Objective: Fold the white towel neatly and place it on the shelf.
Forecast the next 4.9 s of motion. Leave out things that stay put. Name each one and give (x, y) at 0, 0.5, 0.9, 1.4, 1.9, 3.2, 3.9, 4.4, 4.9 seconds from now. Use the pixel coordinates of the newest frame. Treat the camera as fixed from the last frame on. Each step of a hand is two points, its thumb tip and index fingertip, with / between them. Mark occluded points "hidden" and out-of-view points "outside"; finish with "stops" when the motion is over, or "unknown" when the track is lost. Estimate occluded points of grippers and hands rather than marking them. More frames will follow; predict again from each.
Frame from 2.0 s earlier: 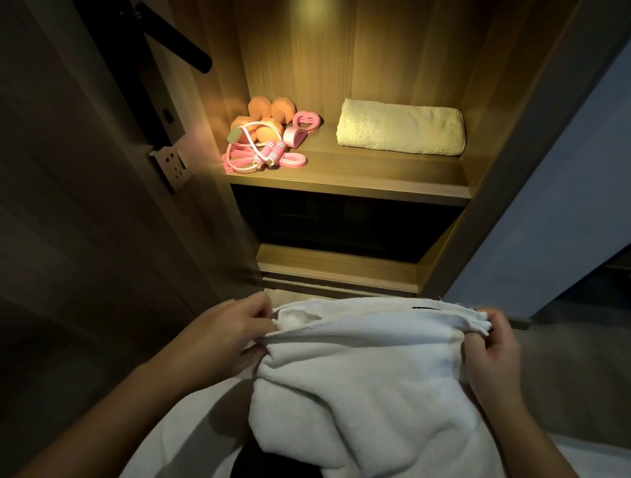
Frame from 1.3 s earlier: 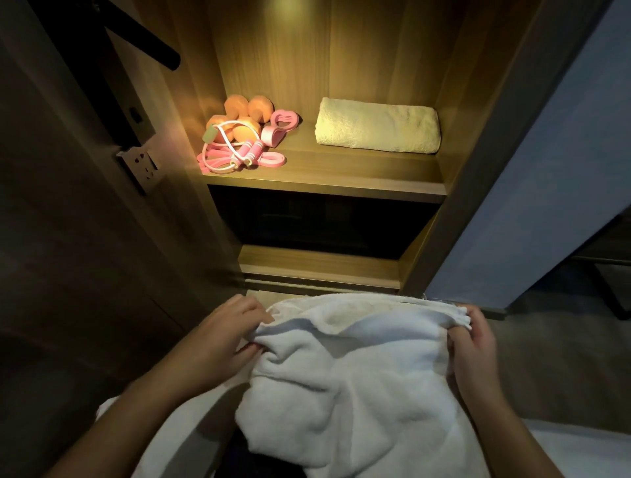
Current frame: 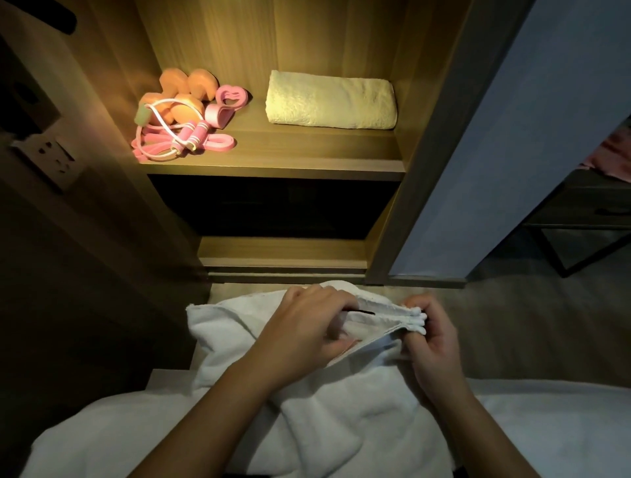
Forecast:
white towel: (325, 386) (324, 387) (323, 390) (324, 389) (325, 391) (307, 387) (305, 376) (316, 383) (317, 383)
left hand: (359, 334)/(361, 309) (366, 324)/(360, 318) (350, 322)/(349, 322) (388, 321)/(382, 320) (372, 315)/(373, 319) (222, 348)/(228, 339) (181, 307)/(188, 300) (196, 353)/(218, 341) (202, 345)/(219, 340)
right hand: (400, 325)/(395, 315) (401, 321)/(398, 299) (396, 324)/(400, 295) (389, 317)/(375, 305) (379, 315)/(370, 307) (365, 321)/(360, 300) (381, 308)/(386, 295) (381, 304)/(386, 292) (376, 303)/(381, 290)

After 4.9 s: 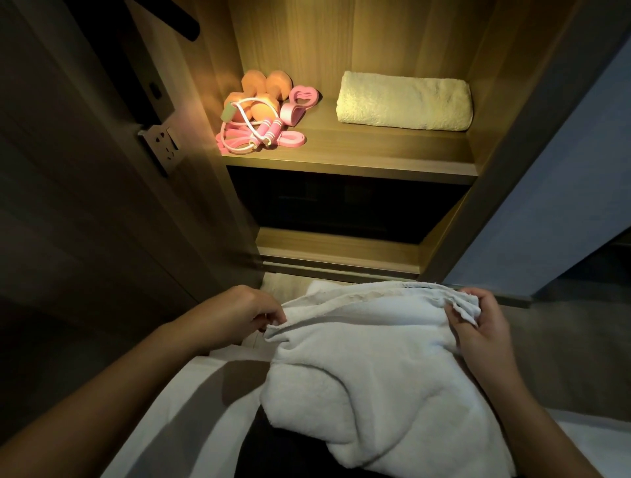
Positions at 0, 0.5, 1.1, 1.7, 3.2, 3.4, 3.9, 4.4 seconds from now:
white towel: (380, 373) (377, 366) (402, 197) (444, 161) (444, 197) (434, 197) (434, 201) (417, 179)
left hand: (273, 321)/(288, 319) (268, 289)/(274, 288) (238, 104)/(254, 97) outside (354, 158)/(356, 156) (338, 167)/(332, 164) (344, 176)/(329, 156) (294, 58)/(295, 57)
right hand: (444, 303)/(452, 291) (455, 305)/(462, 291) (597, 75)/(564, 86) outside (590, 1)/(575, 8) (580, 9)/(566, 15) (587, 15)/(573, 21) outside

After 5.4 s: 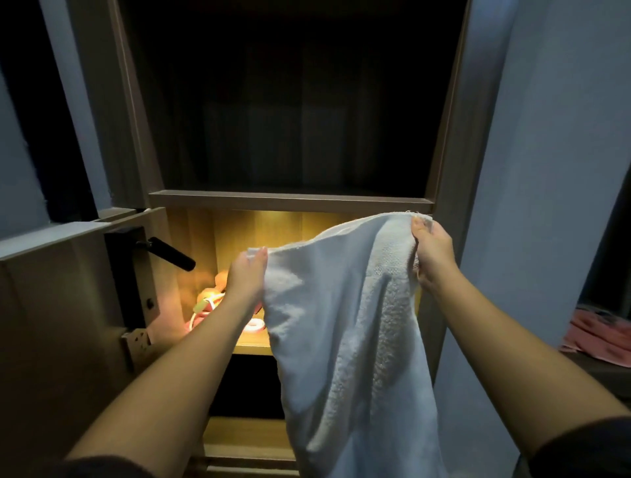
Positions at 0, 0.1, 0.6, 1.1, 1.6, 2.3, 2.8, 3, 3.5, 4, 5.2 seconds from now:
white towel: (353, 340) (350, 340) (330, 332) (355, 338) (325, 345) (329, 340) (328, 331) (329, 319) (314, 348) (320, 322) outside
left hand: (262, 245)/(265, 254) (253, 244)/(256, 253) (238, 196)/(245, 210) (291, 275)/(294, 258) (257, 245)/(257, 242) (246, 232)/(247, 236) (242, 207)/(245, 217) (244, 208)/(248, 221) (238, 220)/(239, 233) (244, 217)/(239, 230) (121, 342)/(167, 344)
right hand: (415, 220)/(408, 220) (418, 220)/(410, 221) (421, 209)/(417, 220) (428, 210)/(422, 222) (407, 264)/(407, 263) (403, 230)/(401, 236) (407, 212)/(404, 219) (410, 213)/(408, 223) (393, 257)/(393, 262) (396, 224)/(392, 225) (573, 352)/(551, 345)

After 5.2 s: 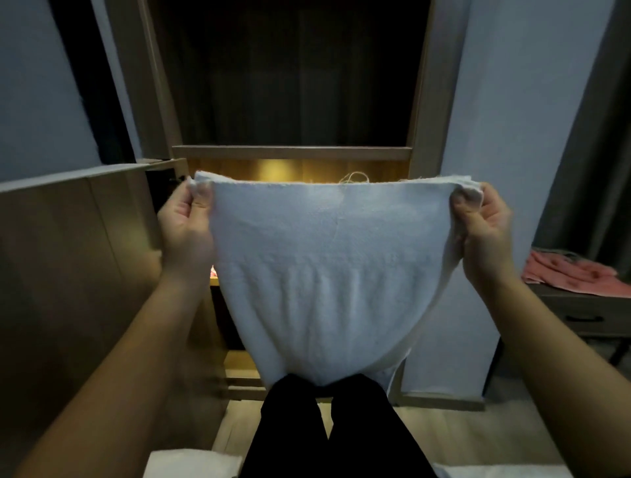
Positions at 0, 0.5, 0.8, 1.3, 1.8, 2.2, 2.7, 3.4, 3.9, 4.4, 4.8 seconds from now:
white towel: (330, 276) (334, 296) (332, 371) (333, 395) (336, 444) (333, 442) (328, 413) (330, 440) (334, 459) stops
left hand: (201, 180)/(223, 186) (147, 149)/(181, 165) (211, 242)/(227, 251) (253, 296)/(256, 310) (276, 357)/(266, 367) (275, 363)/(268, 380) (266, 397)/(263, 416) (252, 421)/(253, 437) (271, 359)/(269, 364) (269, 368)/(264, 382) (272, 368)/(262, 386)
right hand: (456, 193)/(448, 194) (510, 171)/(495, 172) (442, 251)/(435, 250) (391, 299)/(390, 308) (381, 354)/(382, 362) (379, 360)/(381, 374) (391, 393)/(391, 416) (407, 421)/(407, 454) (378, 353)/(379, 358) (377, 361)/(383, 369) (373, 366)/(381, 379)

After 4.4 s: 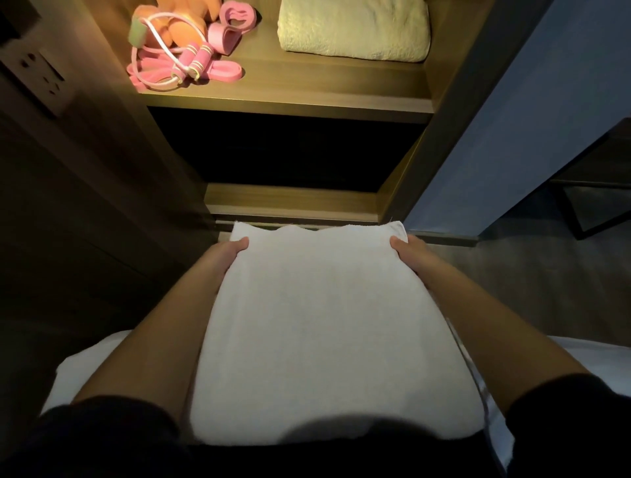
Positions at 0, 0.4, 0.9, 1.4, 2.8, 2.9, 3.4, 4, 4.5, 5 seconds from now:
white towel: (330, 337) (332, 336) (331, 337) (328, 332) (348, 212) (346, 197) (337, 138) (336, 171) (320, 189) (334, 358)
left hand: (249, 241)/(245, 254) (253, 240)/(244, 256) (256, 245)/(253, 258) (243, 223)/(242, 226) outside outside outside outside outside (27, 93)/outside
right hand: (393, 235)/(396, 239) (386, 239)/(391, 250) (382, 249)/(384, 258) (397, 218)/(397, 221) outside/(548, 6) (584, 7)/(537, 22) outside (625, 55)/outside (608, 41)/outside outside/(621, 118)

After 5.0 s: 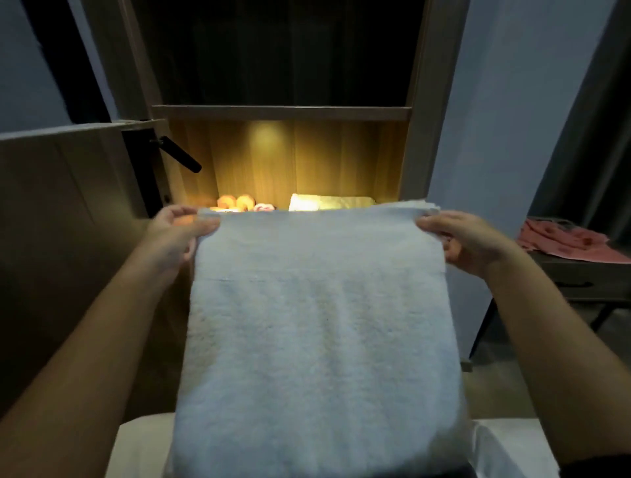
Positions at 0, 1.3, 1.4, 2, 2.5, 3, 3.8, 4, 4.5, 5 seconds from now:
white towel: (320, 343) (324, 400) (325, 401) (323, 394) (318, 372) (322, 371) (328, 359) (323, 369) (325, 363) (327, 375)
left hand: (217, 221)/(202, 207) (311, 337)/(302, 323) (304, 338)/(293, 325) (262, 363)/(251, 383) (238, 380)/(242, 384) (262, 377)/(263, 380) (270, 354)/(272, 325) (266, 365)/(255, 362) (268, 359)/(263, 350) (243, 394)/(235, 393)
right hand: (416, 222)/(413, 222) (328, 335)/(336, 323) (337, 338)/(348, 327) (382, 350)/(391, 367) (316, 336)/(320, 319) (299, 344)/(295, 335) (305, 341)/(299, 336) (304, 343)/(297, 335) (307, 343)/(302, 336) (307, 343)/(304, 337)

